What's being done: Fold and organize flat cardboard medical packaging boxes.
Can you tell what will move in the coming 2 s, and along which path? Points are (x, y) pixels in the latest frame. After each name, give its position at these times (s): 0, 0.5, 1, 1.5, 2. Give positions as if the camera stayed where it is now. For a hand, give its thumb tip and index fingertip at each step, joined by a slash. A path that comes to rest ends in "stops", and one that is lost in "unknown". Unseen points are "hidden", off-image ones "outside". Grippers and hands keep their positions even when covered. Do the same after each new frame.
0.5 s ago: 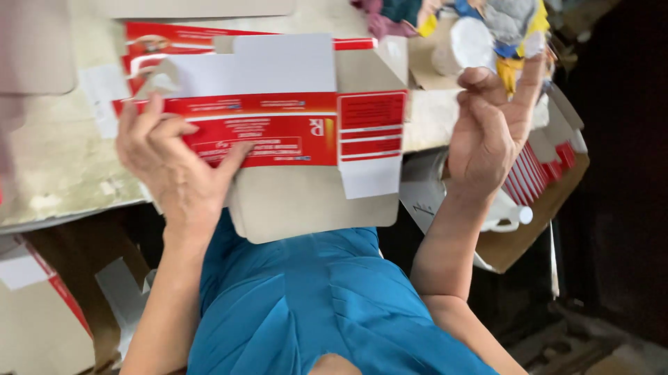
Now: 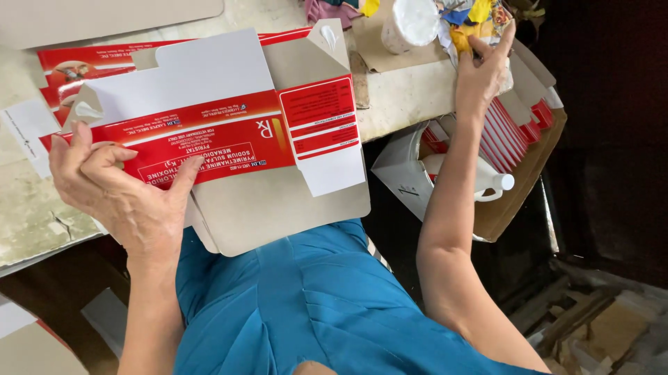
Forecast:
red and white cardboard medicine box: (238, 139) (228, 137) (214, 166) (231, 161) (220, 156)
left hand: (195, 170)/(126, 159) (195, 165)/(107, 142) (168, 102)/(159, 44) (267, 185)/(249, 186) (252, 163)/(229, 169)
right hand: (471, 52)/(527, 23) (419, 54)/(511, 28) (303, 101)/(406, 37) (259, 126)/outside (223, 109)/(96, 29)

